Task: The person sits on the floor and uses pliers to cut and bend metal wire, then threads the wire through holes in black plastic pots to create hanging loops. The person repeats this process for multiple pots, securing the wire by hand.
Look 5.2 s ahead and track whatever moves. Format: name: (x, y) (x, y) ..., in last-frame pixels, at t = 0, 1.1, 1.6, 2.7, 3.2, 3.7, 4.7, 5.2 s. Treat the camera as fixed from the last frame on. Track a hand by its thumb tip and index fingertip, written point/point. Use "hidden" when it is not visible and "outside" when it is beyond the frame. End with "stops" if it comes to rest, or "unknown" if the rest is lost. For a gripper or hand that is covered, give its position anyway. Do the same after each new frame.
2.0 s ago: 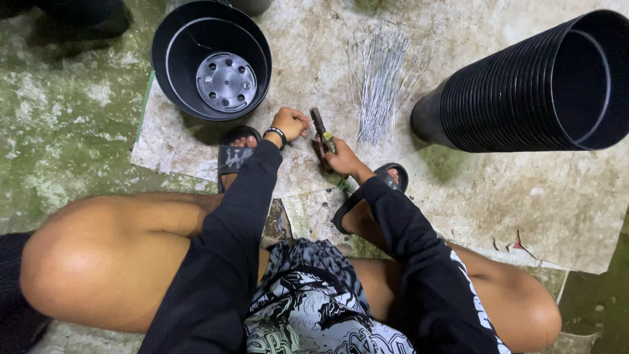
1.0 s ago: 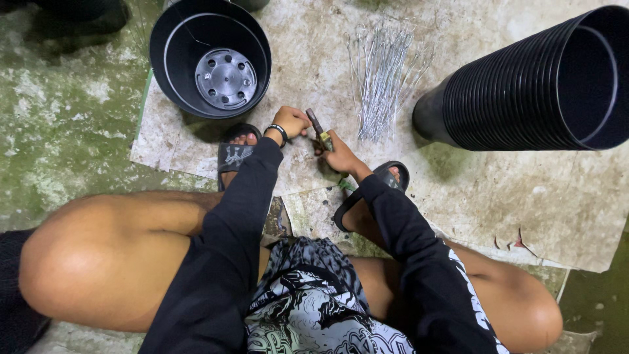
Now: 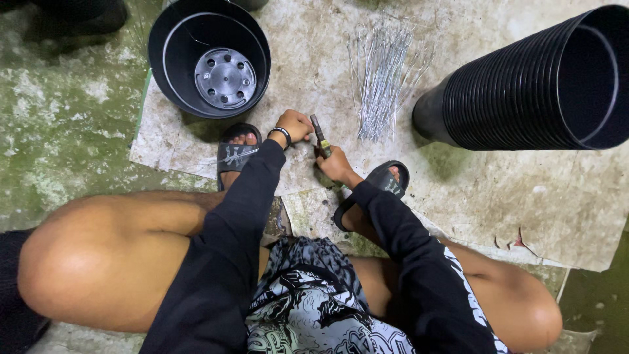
pliers with yellow-green handles: (323, 145) (326, 140) (322, 153) (334, 158) stops
thin metal wire hanger strands: (312, 128) (312, 130) (322, 119) (367, 112) (367, 107) (367, 105) (362, 111) (362, 113)
left hand: (320, 127)/(319, 127) (318, 123)/(318, 124) (337, 113)/(336, 114) (370, 112)/(368, 114) (363, 109)/(362, 111) (362, 109)/(360, 111) (359, 112)/(357, 115) (356, 113)/(355, 115)
right hand: (307, 150)/(313, 150) (315, 146)/(323, 135) (315, 156)/(327, 133) (369, 109)/(372, 111) (373, 102)/(379, 102) (371, 104)/(375, 104) (368, 113)/(370, 111) (364, 120)/(362, 111)

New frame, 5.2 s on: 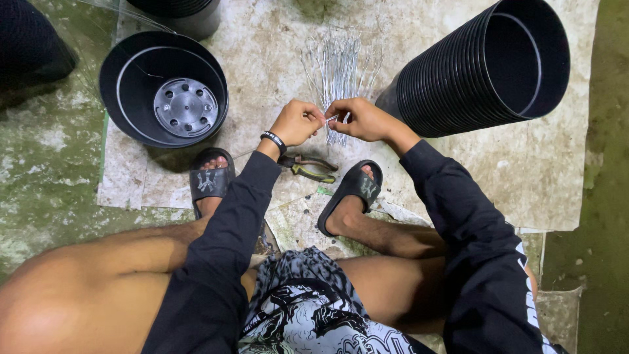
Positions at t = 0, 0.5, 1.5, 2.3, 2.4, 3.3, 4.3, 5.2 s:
thin metal wire hanger strands: (328, 120) (325, 118) (301, 120) (283, 97) (282, 87) (301, 94) (301, 89) (283, 64)
left hand: (323, 122)/(322, 124) (323, 120)/(320, 119) (301, 112)/(303, 111) (268, 80)/(265, 73) (273, 82)/(269, 75) (296, 84)/(307, 73) (299, 79)/(304, 73) (278, 45)/(277, 48)
right hand: (330, 126)/(327, 119) (329, 124)/(330, 119) (297, 109)/(304, 111) (303, 96)/(299, 74) (291, 96)/(284, 80) (305, 104)/(302, 101) (306, 101)/(306, 99) (310, 105)/(297, 103)

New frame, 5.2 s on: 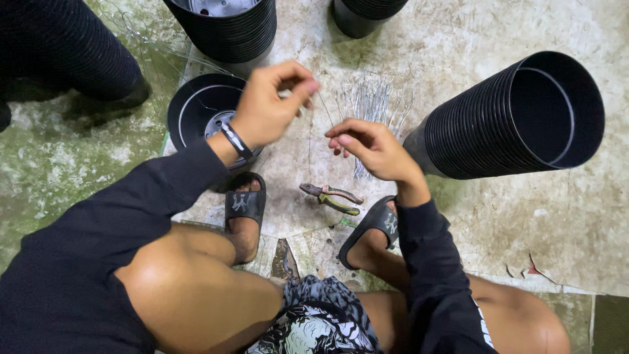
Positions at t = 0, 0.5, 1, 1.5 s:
thin metal wire hanger strands: (318, 103) (247, 58) (237, 70) (238, 60)
left hand: (315, 87)/(314, 90) (247, 45)/(248, 48) (229, 34)/(225, 44) (224, 23)/(221, 27)
right hand: (339, 140)/(328, 137) (366, 184)/(353, 187) (327, 193)/(333, 187) (330, 150)/(333, 148)

